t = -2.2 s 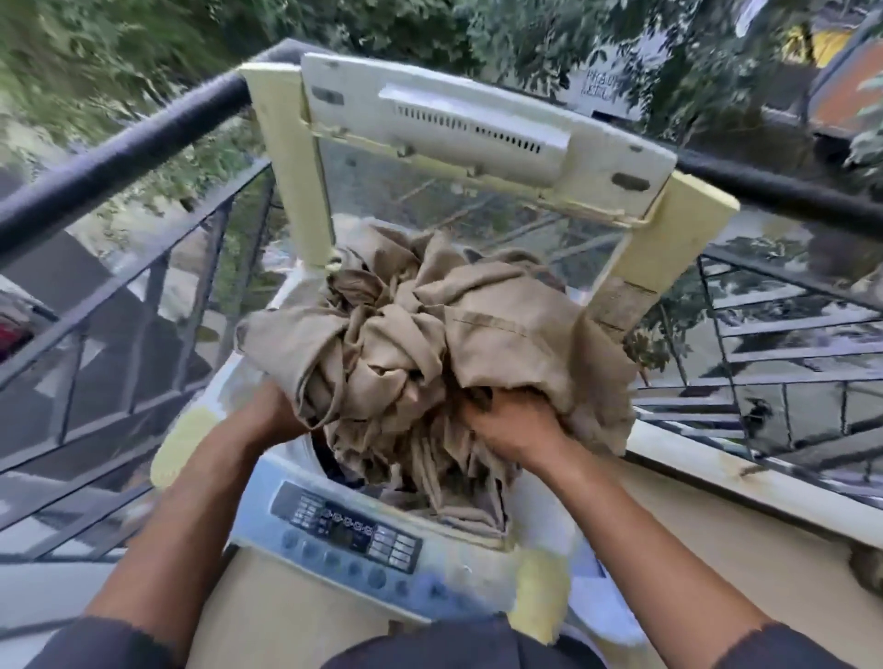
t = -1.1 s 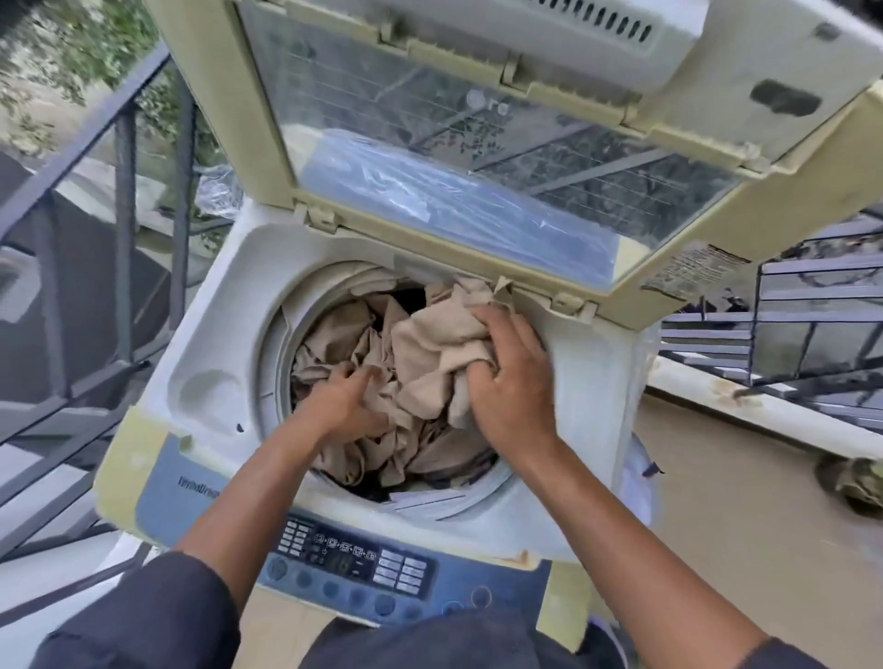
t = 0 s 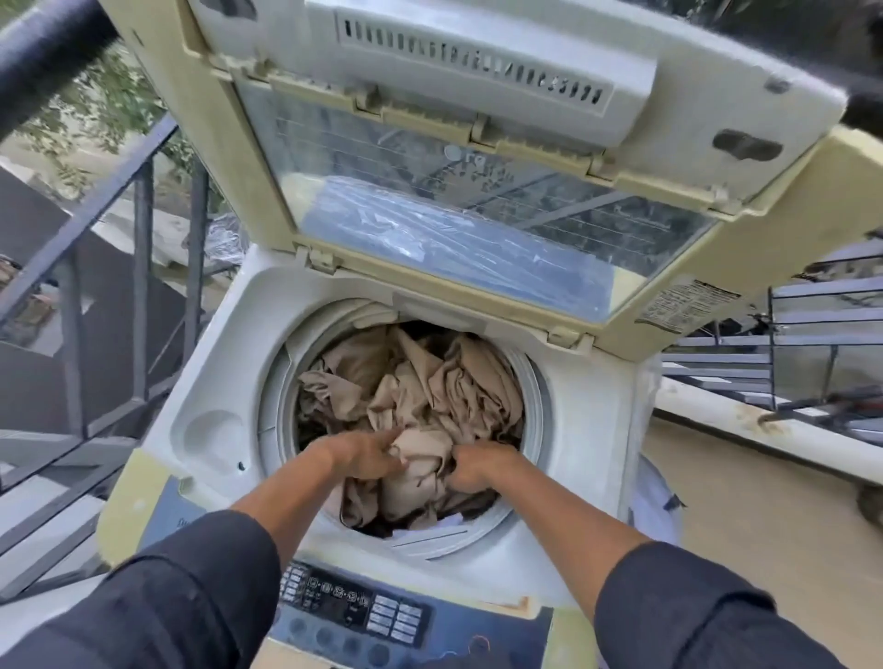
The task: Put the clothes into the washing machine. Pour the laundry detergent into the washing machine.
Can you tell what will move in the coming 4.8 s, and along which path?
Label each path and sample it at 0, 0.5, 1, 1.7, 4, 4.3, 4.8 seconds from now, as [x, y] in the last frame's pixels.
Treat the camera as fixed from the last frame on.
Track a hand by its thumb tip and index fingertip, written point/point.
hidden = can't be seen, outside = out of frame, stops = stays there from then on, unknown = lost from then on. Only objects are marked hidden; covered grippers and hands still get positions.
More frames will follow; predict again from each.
brown cloth bundle: [410, 421] [402, 466] stops
grey detergent drawer: [439, 313] [439, 313] [435, 316] [433, 330] hidden hidden hidden
left hand: [401, 464]/[397, 426] [413, 313]/[420, 318] [412, 299]/[422, 313] [404, 334]/[413, 347] outside outside outside
right hand: [447, 481]/[453, 458] [438, 348]/[434, 354] [458, 326]/[455, 327] [459, 354]/[452, 358] outside outside outside

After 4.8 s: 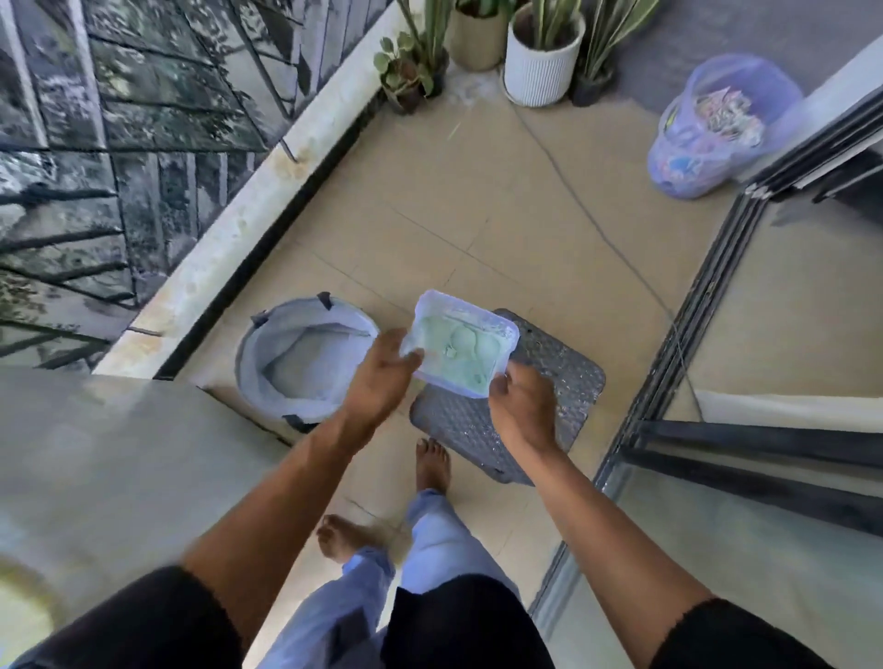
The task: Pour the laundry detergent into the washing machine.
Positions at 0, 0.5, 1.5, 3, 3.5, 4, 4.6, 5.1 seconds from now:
translucent plastic detergent tub: [459, 343] [23, 385] outside outside outside outside outside outside
small green scoop: [462, 341] [462, 341] outside outside outside outside outside outside
left hand: [427, 349]/[423, 340] outside outside outside outside outside outside outside
right hand: [509, 382]/[511, 393] [200, 366]/[206, 392] outside outside outside outside outside outside

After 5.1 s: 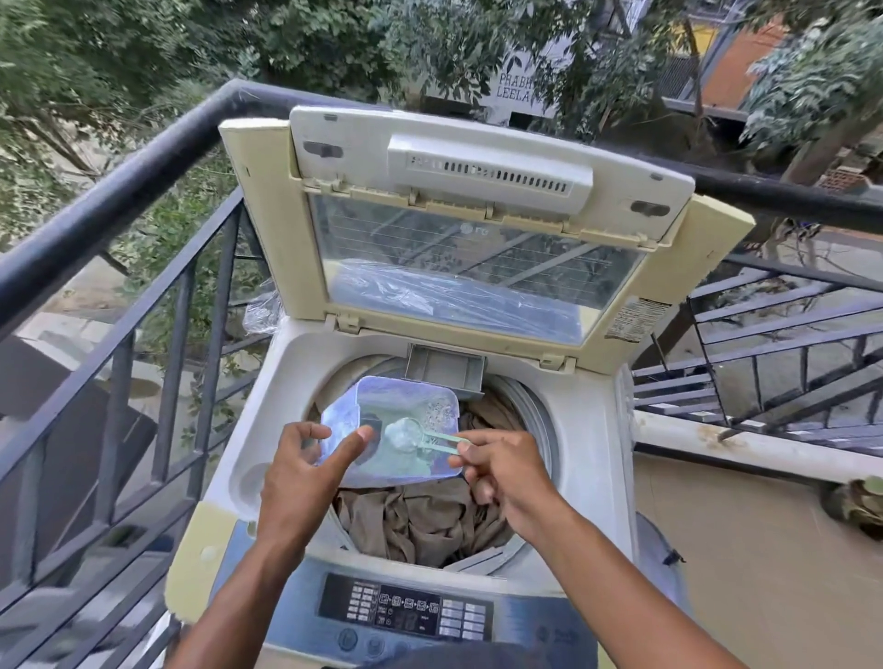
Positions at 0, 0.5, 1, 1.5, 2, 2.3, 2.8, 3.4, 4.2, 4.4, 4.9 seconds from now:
small green scoop: [411, 436] [416, 433] [422, 432] [446, 363] [430, 357] [433, 359] [448, 363] [473, 368] [433, 387] [414, 430] [405, 458]
left hand: [365, 430]/[331, 430] [369, 424]/[338, 427] [369, 421]/[339, 428] [365, 414]/[338, 425] [363, 412]/[337, 423] [363, 414]/[339, 426] [369, 417]/[343, 429] [371, 418]/[345, 431] [362, 432]/[338, 436] [362, 447]/[338, 438] [370, 450]/[335, 443]
right hand: [459, 452]/[450, 444] [467, 439]/[459, 433] [471, 432]/[462, 427] [485, 380]/[481, 374] [461, 365]/[446, 358] [459, 361]/[468, 371] [479, 367]/[472, 382] [500, 371]/[488, 371] [472, 389]/[461, 379] [442, 433]/[438, 436] [444, 496]/[434, 492]

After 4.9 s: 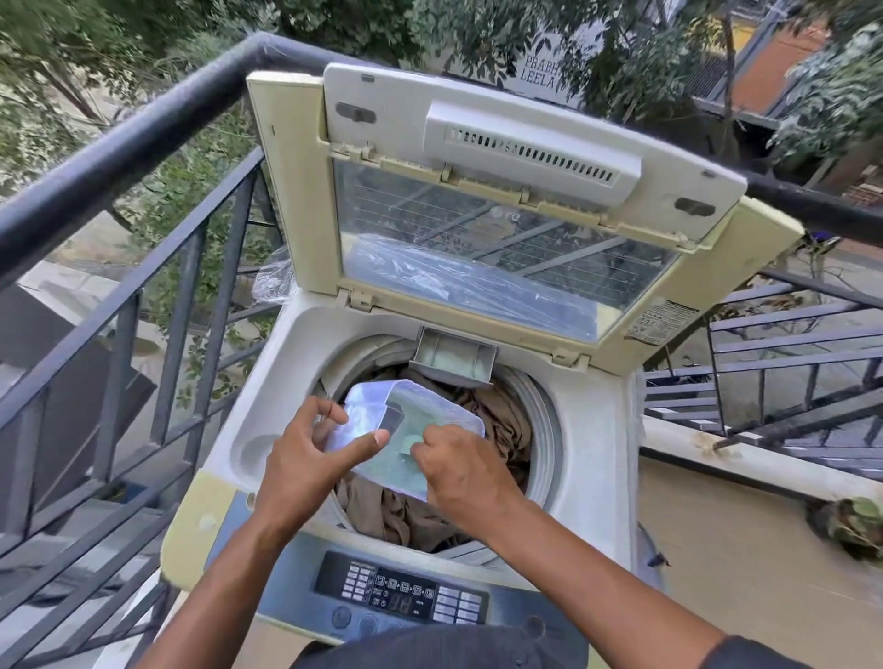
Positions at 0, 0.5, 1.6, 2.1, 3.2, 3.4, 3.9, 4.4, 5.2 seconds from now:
translucent plastic detergent tub: [403, 435] [398, 437] [399, 397] [390, 397] [396, 407] [399, 409] [403, 411] [403, 409] [440, 462]
small green scoop: [411, 444] [409, 459] [437, 381] [445, 348] [463, 351] [472, 353] [484, 356] [484, 351] outside
left hand: [379, 435]/[341, 423] [382, 431]/[338, 416] [371, 389]/[341, 394] [362, 390]/[333, 396] [369, 400]/[339, 404] [372, 401]/[342, 407] [377, 403]/[347, 407] [378, 401]/[348, 406] [405, 467]/[390, 457]
right hand: [448, 485]/[439, 481] [430, 460]/[423, 467] [477, 397]/[474, 391] [479, 355]/[473, 352] [492, 355]/[495, 373] [500, 359]/[500, 378] [510, 373]/[498, 372] [520, 386]/[500, 367] [460, 458]/[457, 457]

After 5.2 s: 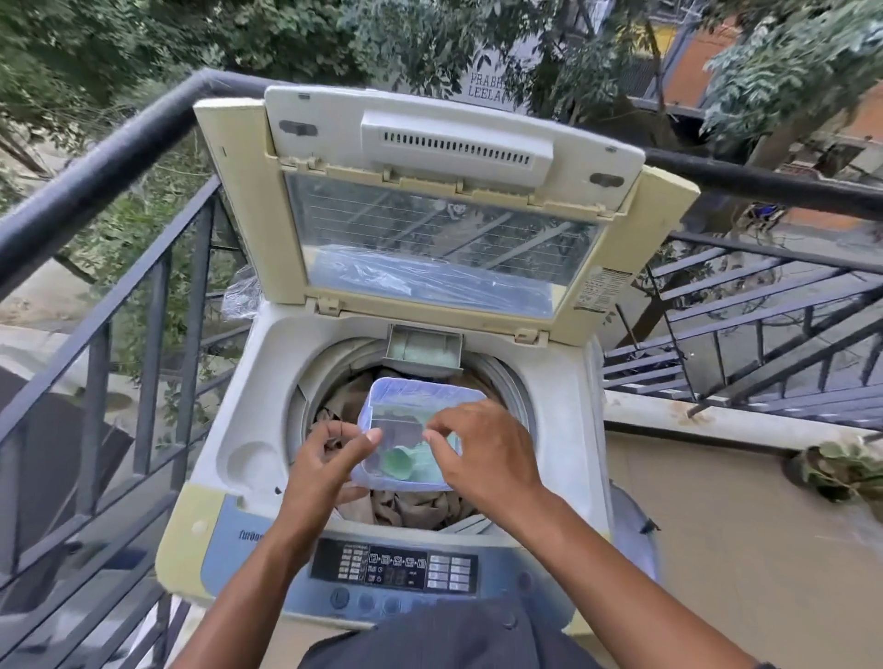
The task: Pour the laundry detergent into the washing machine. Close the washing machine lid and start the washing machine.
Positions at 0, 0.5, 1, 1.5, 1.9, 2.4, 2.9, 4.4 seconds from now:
translucent plastic detergent tub: [414, 433] [517, 471] [788, 527] outside outside outside outside hidden
left hand: [381, 440]/[369, 440] [469, 473]/[447, 460] [741, 500]/[685, 484] outside outside outside outside [390, 378]/[393, 379]
right hand: [432, 428]/[431, 429] [578, 476]/[588, 521] [863, 585]/[879, 634] outside outside outside outside [454, 378]/[451, 383]

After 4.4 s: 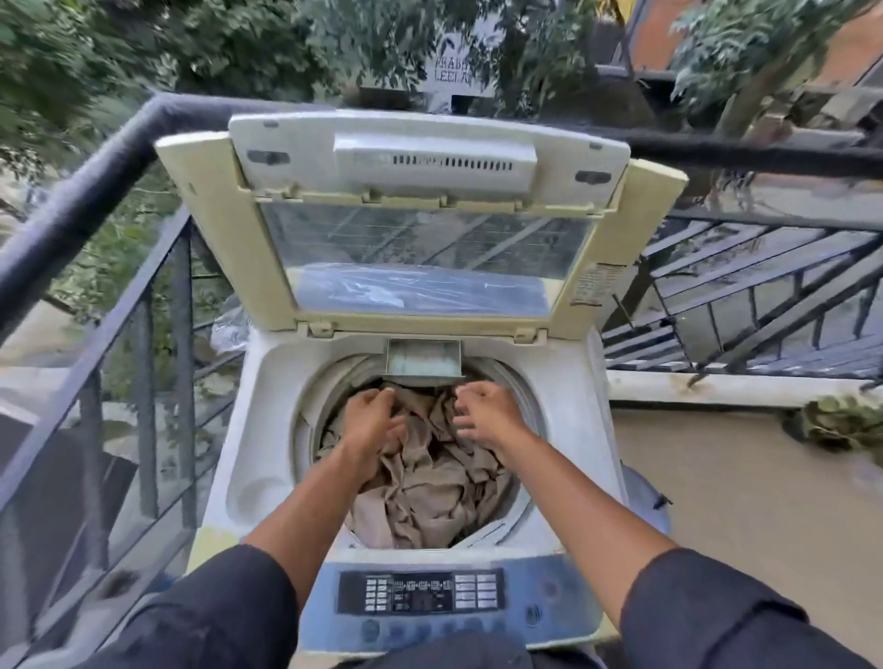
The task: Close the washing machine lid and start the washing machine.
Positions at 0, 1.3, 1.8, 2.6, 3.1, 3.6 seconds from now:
left hand: [392, 396]/[396, 398] [391, 362]/[392, 370] [397, 354]/[400, 354] [398, 382]/[407, 381] [417, 219]/[420, 195] [421, 166]/[397, 113]
right hand: [457, 388]/[454, 392] [452, 364]/[453, 366] [448, 353]/[453, 358] [449, 362]/[450, 362] [461, 217]/[466, 197] [457, 156]/[479, 123]

